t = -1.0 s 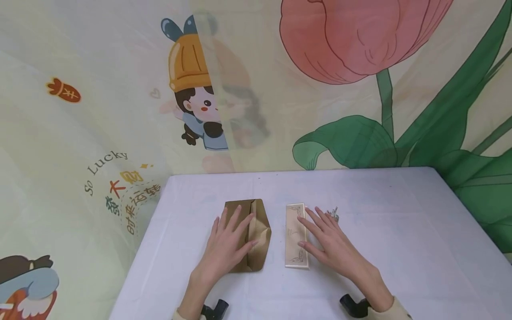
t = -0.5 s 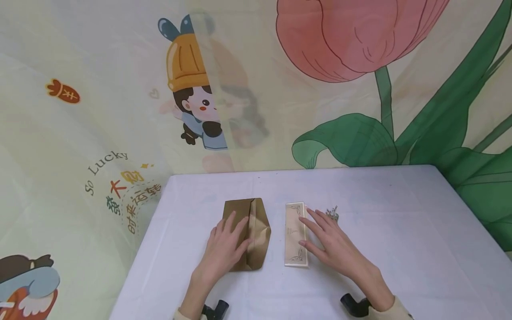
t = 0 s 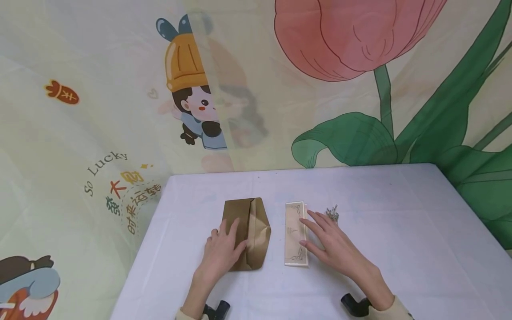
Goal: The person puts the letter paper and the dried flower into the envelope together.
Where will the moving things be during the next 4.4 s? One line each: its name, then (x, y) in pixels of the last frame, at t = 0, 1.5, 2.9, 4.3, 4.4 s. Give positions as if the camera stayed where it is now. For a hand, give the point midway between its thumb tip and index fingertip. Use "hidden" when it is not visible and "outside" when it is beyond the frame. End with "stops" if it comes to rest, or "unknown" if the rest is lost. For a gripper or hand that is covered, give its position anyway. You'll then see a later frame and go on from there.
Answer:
right hand: (300, 233) (285, 241) (264, 246) (258, 248) (258, 248)

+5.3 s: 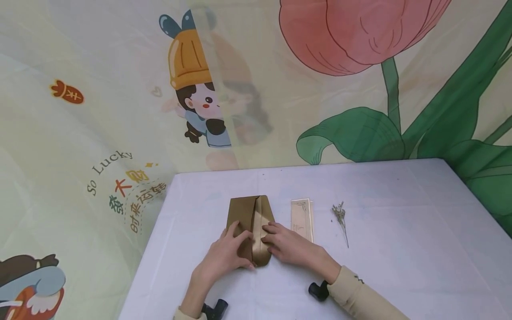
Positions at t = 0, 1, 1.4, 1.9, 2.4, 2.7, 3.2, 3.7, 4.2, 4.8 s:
right hand: (264, 246) (264, 246) (264, 247) (269, 243) (280, 233) (285, 232) (293, 229) (296, 231) (298, 226) (300, 227)

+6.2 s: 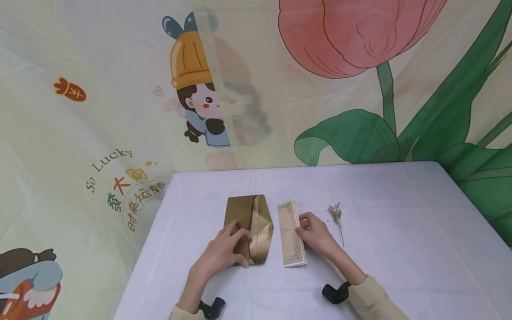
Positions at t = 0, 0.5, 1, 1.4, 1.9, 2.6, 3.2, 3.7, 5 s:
folded cream letter paper: (291, 232) (292, 230) (288, 228) (284, 228) (282, 227) (281, 227) (277, 228) (275, 229) (272, 230)
right hand: (296, 226) (297, 223) (293, 222) (289, 221) (288, 221) (285, 220) (282, 221) (278, 222) (276, 223)

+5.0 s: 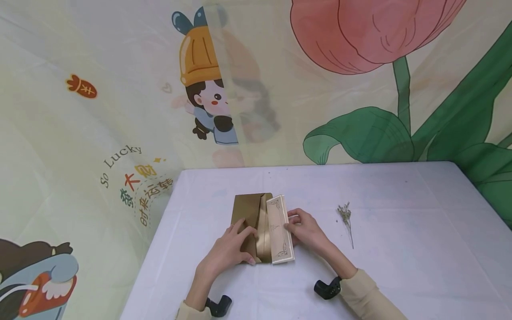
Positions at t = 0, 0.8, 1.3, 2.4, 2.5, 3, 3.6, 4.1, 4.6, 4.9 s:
folded cream letter paper: (280, 229) (278, 227) (275, 228) (273, 227) (272, 227) (269, 227) (266, 227) (264, 227) stops
right hand: (284, 222) (283, 221) (280, 223) (279, 221) (279, 221) (276, 221) (273, 223) (270, 222) stops

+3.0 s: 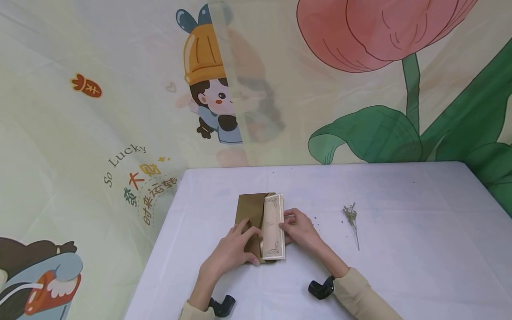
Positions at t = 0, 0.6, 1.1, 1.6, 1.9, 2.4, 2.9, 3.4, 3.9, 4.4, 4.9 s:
folded cream letter paper: (274, 228) (270, 228) (268, 228) (267, 228) (266, 228) (265, 228) (265, 228) (264, 228) (263, 226) hidden hidden
right hand: (280, 222) (277, 223) (274, 223) (271, 223) (271, 223) (269, 224) (267, 225) (264, 225) (263, 227) (261, 228) (260, 233)

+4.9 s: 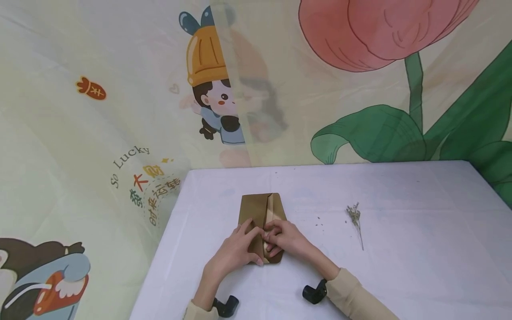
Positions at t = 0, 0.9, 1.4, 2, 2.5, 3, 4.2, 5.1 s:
right hand: (263, 233) (277, 236) (282, 232) (294, 234) (303, 231) (307, 226) (322, 220) (333, 218)

